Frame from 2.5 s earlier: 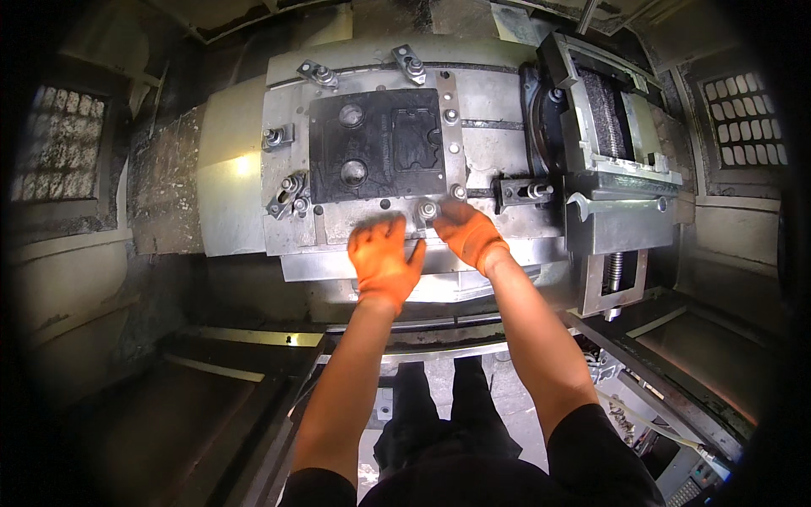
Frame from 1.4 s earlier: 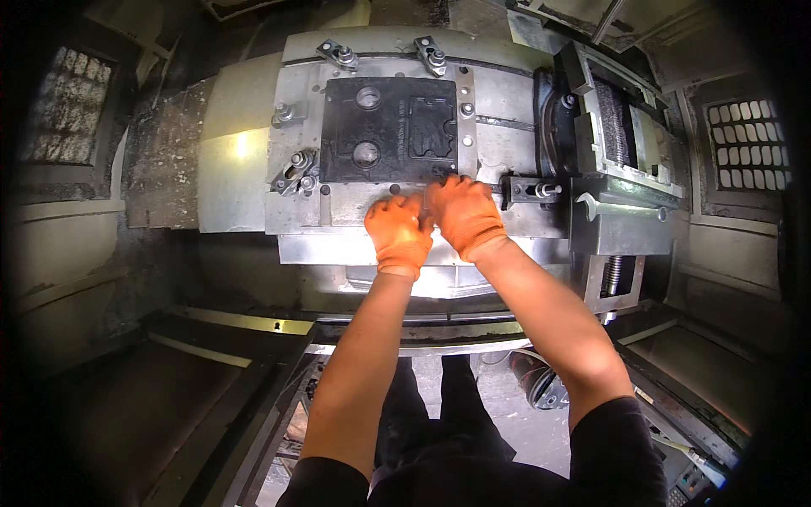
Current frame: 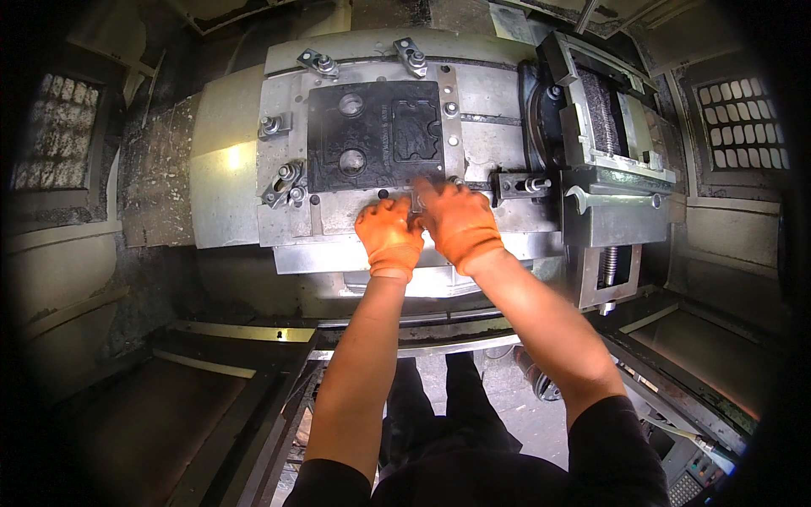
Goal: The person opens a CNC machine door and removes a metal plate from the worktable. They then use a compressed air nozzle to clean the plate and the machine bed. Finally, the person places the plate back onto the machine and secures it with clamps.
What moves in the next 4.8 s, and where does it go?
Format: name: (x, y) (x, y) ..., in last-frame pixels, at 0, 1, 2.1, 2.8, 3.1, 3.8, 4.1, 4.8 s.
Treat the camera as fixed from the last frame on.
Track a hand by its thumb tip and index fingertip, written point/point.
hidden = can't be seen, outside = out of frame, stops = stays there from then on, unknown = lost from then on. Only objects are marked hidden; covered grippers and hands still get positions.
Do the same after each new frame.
steel strap clamp with nut: (412, 57) (412, 57) (412, 57) (414, 53) (413, 48) (413, 51) (413, 48) (403, 40)
left hand: (417, 219)/(408, 206) (419, 219)/(412, 206) (354, 124)/(344, 115) stops
right hand: (425, 217)/(434, 192) (428, 207)/(434, 197) (419, 63)/(436, 45) (409, 73)/(418, 48) (410, 62)/(425, 48) (406, 66)/(422, 50) (407, 65)/(423, 49) (406, 54)/(432, 64)

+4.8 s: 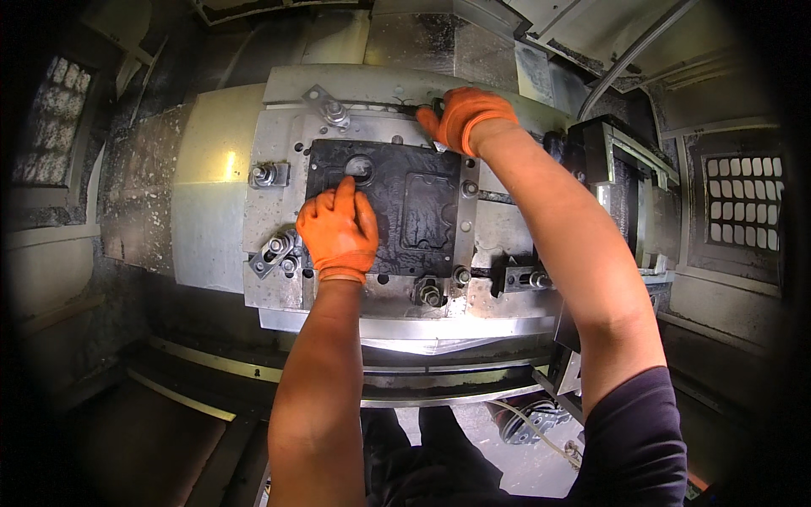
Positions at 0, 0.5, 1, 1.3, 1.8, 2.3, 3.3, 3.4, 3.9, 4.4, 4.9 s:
steel strap clamp with nut: (328, 108) (328, 108) (335, 101) (384, 94) (336, 99) (339, 98) (340, 104) (343, 101) (332, 114) (339, 114) (339, 114)
steel strap clamp with nut: (272, 251) (272, 251) (272, 251) (272, 251) (272, 251) (272, 251) (272, 251) (272, 251) (272, 251) (272, 251) (285, 236)
left hand: (359, 195)/(352, 179) (363, 199)/(354, 183) (368, 199)/(358, 181) (387, 194)/(378, 175) (370, 197)/(361, 180) (368, 198)/(358, 181) (366, 199)/(356, 182) (369, 198)/(359, 180) (371, 200)/(360, 179) (370, 197)/(360, 180) (298, 246)/(281, 219)
right hand: (430, 110)/(455, 123) (374, 82)/(398, 66) (332, 119)/(346, 80) (394, 119)/(384, 107) (329, 109)/(356, 91) (332, 117)/(357, 88) (331, 128)/(356, 96) (332, 125)/(359, 92) (331, 107)/(356, 105) (412, 176)/(438, 184) (418, 227)/(443, 213)

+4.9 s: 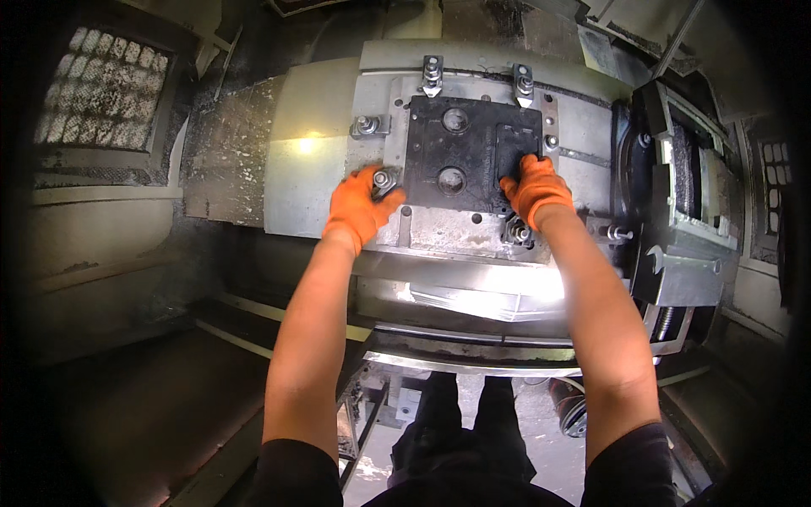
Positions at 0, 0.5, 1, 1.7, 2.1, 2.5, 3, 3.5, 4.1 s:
left hand: (395, 192)/(379, 168) (386, 194)/(389, 169) (386, 195)/(391, 169) (387, 187)/(383, 164) (393, 184)/(372, 169) (386, 195)/(389, 169) (391, 188)/(382, 157) (387, 182)/(376, 169) (370, 213)/(355, 195)
right hand: (506, 180)/(528, 170) (506, 177)/(527, 164) (506, 176)/(527, 164) (506, 177)/(528, 165) (505, 176)/(527, 164) (504, 176)/(526, 162) (506, 175)/(528, 162) (503, 177)/(524, 162) (661, 277)/(644, 254)

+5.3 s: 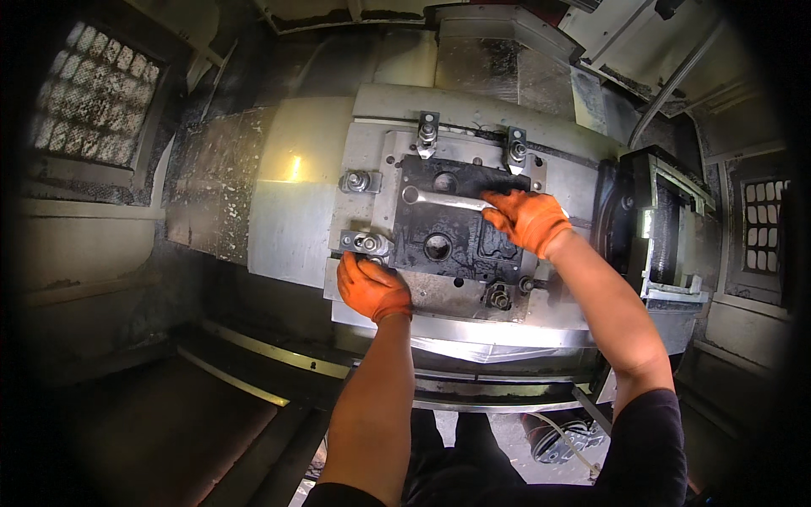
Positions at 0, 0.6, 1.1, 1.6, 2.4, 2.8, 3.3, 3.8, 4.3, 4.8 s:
silver combination wrench: (459, 202) (490, 192) (480, 145) (454, 188) (474, 199) (467, 205) (455, 204) (547, 254) (525, 324) (482, 346)
right hand: (493, 209)/(492, 191) (515, 226)/(507, 217) (506, 161)/(502, 166) (462, 200)/(452, 215) (472, 213)/(463, 223) (455, 211)/(450, 216) (444, 219)/(438, 223) (552, 279)/(534, 292) (536, 339)/(534, 351) (482, 354)/(452, 366)

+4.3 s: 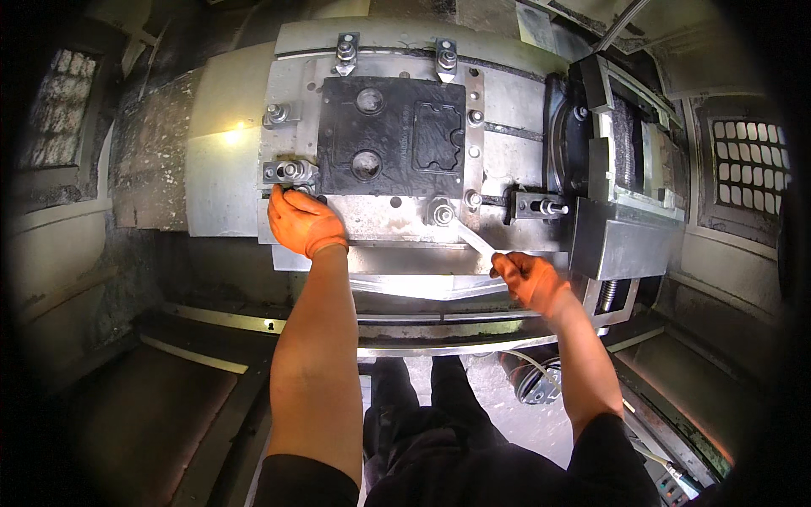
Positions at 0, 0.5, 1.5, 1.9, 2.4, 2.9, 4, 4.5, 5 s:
silver combination wrench: (479, 245) (432, 273) (354, 141) (366, 188) (459, 118) (496, 85) (472, 116) (403, 63) (402, 70)
right hand: (496, 263)/(496, 278) (436, 284)/(406, 303) (377, 111)/(376, 124) (379, 189)/(390, 205) (470, 135)/(470, 160) (505, 84)/(523, 105) (475, 107)/(452, 134) (412, 63)/(422, 80) (411, 75)/(419, 90)

